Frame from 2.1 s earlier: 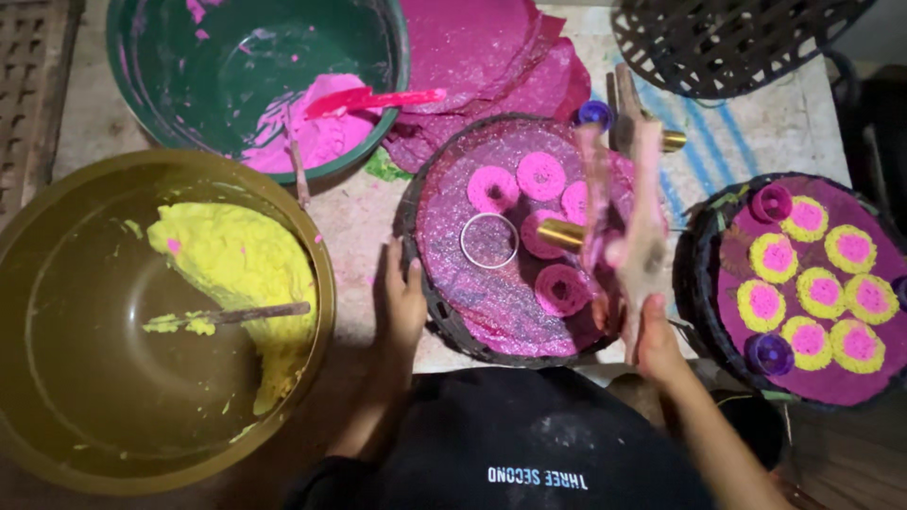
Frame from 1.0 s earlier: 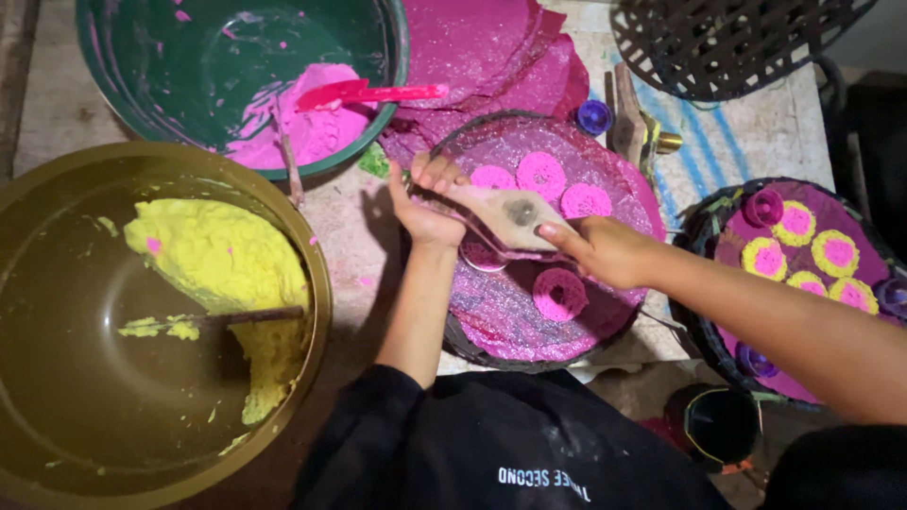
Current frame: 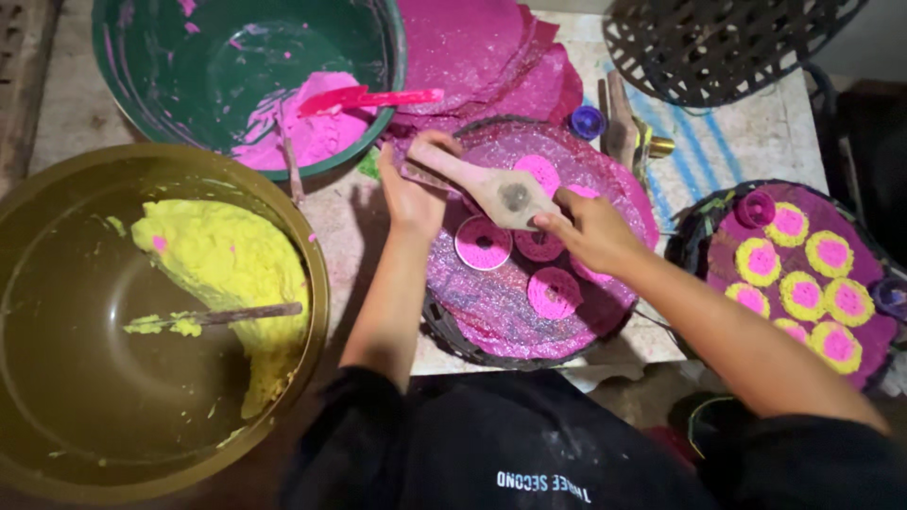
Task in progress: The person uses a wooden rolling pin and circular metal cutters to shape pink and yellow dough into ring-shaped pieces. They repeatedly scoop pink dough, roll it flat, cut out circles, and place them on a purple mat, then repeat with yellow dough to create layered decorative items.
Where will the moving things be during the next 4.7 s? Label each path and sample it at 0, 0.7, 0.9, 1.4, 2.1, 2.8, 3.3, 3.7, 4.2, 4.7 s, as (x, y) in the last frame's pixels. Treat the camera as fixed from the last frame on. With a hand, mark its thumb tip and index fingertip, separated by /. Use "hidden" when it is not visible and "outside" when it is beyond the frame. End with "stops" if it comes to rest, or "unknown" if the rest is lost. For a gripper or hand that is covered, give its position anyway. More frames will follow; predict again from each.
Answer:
wooden dough press with pink residue and brass nozzle: (503, 197) (640, 250) (664, 264) (452, 417) (185, 366) (71, 47) (111, 70) (127, 63) (196, 158) (193, 191)
thin white ring mold: (483, 242) (494, 273) (493, 291) (482, 290) stops
wooden stick with pink dough: (289, 156) (289, 156) (289, 156) (289, 156) (289, 156) (292, 148) (294, 111) (277, 143) (294, 133) (229, 202)
left hand: (390, 148)/(437, 149) (500, 308)/(472, 234) (507, 326)/(479, 253) (471, 440)/(474, 386) (214, 366)/(224, 357) (126, 76)/(113, 63) (142, 69)/(109, 61) (164, 65)/(121, 51) (210, 139)/(231, 122) (230, 215)/(234, 205)
right hand: (538, 216)/(556, 218) (679, 320)/(635, 297) (696, 339)/(650, 316) (525, 451)/(540, 365) (397, 381)/(397, 324) (273, 143)/(279, 138) (304, 121)/(302, 113) (292, 153)/(271, 149) (301, 125)/(283, 121) (328, 211)/(298, 194)

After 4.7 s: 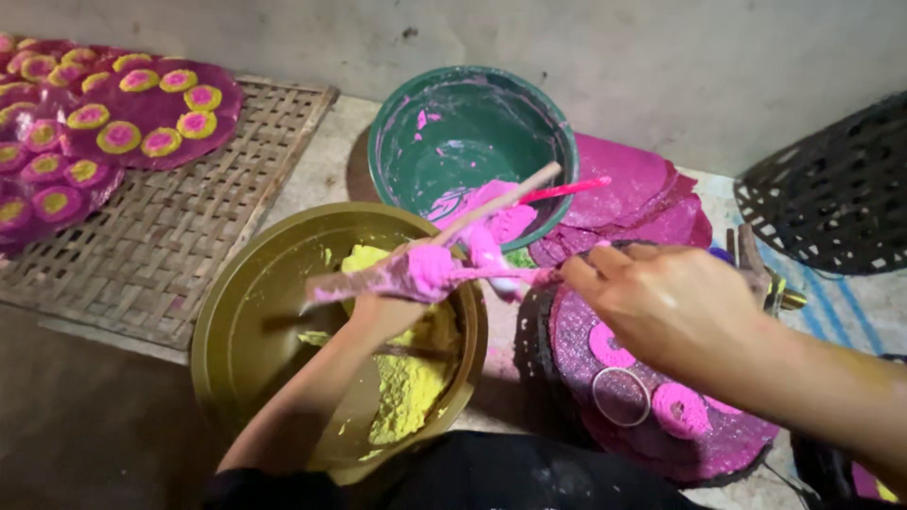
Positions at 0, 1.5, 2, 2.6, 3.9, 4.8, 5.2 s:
wooden dough press with pink residue and brass nozzle: (437, 259) (430, 232) (363, 175) (674, 429) (687, 398) (664, 396) (699, 370)
wooden stick with pink dough: (517, 275) (515, 267) (523, 231) (536, 240) stops
left hand: (458, 282)/(456, 275) (443, 248)/(430, 210) (390, 206)/(379, 189) (615, 450)/(604, 417) (542, 309)/(569, 318) (531, 307)/(555, 321) (560, 298)/(597, 297)
right hand: (599, 297)/(574, 280) (535, 303)/(520, 270) (541, 253)/(526, 246) (734, 450)/(731, 385) (713, 419)/(726, 487) (683, 416)/(696, 469) (718, 400)/(716, 404)

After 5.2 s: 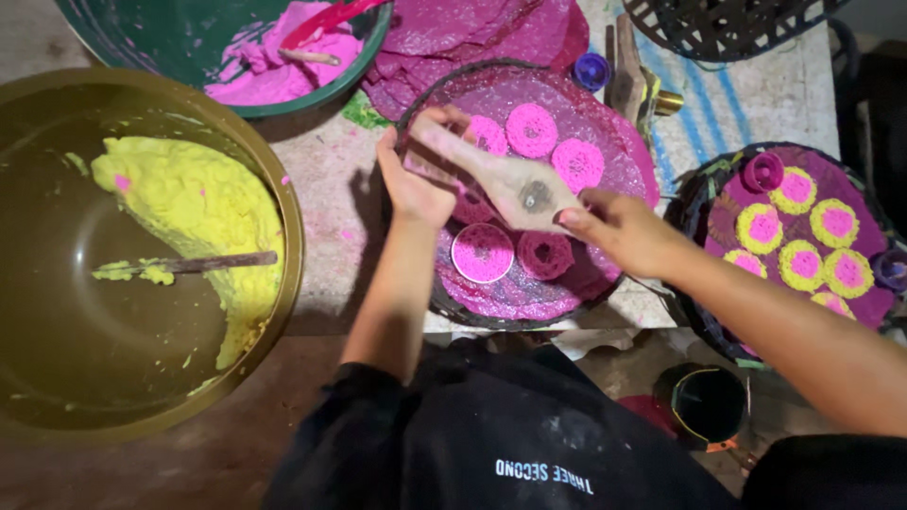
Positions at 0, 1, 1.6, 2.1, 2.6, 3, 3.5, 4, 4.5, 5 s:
wooden dough press with pink residue and brass nozzle: (517, 191) outside outside stops
wooden dough press with yellow residue and brass nozzle: (633, 85) (633, 85) (639, 73) (708, 38) (542, 210) (532, 216) (532, 152) (520, 139) (555, 130) (530, 409)
thin white ring mold: (482, 252) (395, 280) (375, 281) (371, 272) stops
left hand: (389, 134)/(434, 123) (420, 300)/(374, 264) (398, 293)/(346, 260) (485, 197)/(447, 136) (431, 132)/(460, 152) (425, 144)/(446, 166) (424, 67)/(443, 93) (429, 64)/(443, 92) (483, 147)/(465, 131) (476, 278)/(463, 218)
right hand: (564, 217)/(570, 220) (511, 22)/(550, 6) (618, 109)/(655, 96) (696, 108)/(684, 112) (589, 210)/(599, 257) (568, 227)/(570, 240) (573, 173)/(577, 200) (558, 163)/(566, 170) (590, 156)/(588, 181) (588, 376)/(590, 294)

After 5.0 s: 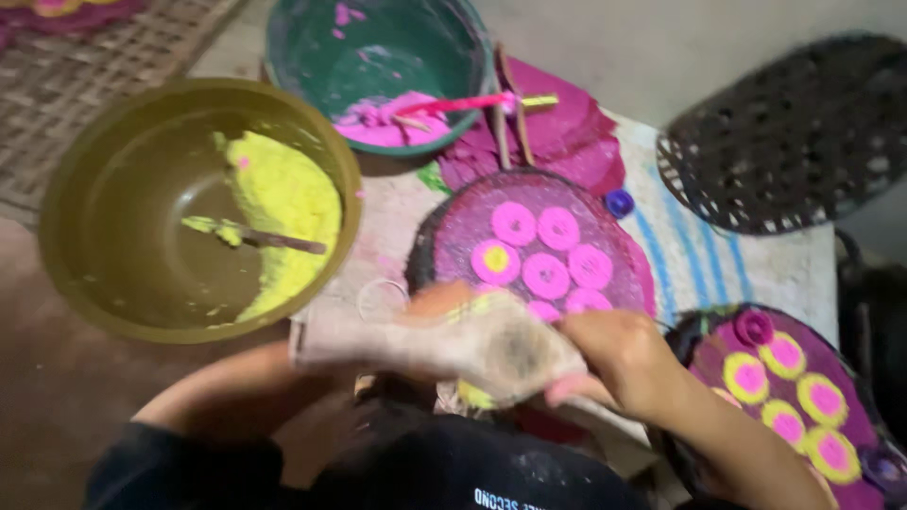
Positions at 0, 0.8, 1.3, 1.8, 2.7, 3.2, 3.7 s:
wooden dough press with yellow residue and brass nozzle: (489, 351) (87, 270) (51, 186) (66, 212) (130, 198) (165, 197) (126, 174)
dark wooden stick with yellow dough: (258, 237) (258, 237) (279, 200) (272, 126) (236, 183) (237, 190) (235, 171)
left hand: (483, 278)/(488, 227) (147, 310)/(175, 294) (126, 226)/(112, 199) (148, 244)/(118, 224) (185, 229)/(137, 166) (222, 232)/(217, 208) (197, 201)/(199, 181)
right hand: (546, 397)/(566, 337) (289, 301)/(317, 272) (273, 218)/(279, 208) (303, 142)/(303, 132) (290, 183)/(281, 179) (300, 220)/(268, 194) (287, 197)/(278, 183)

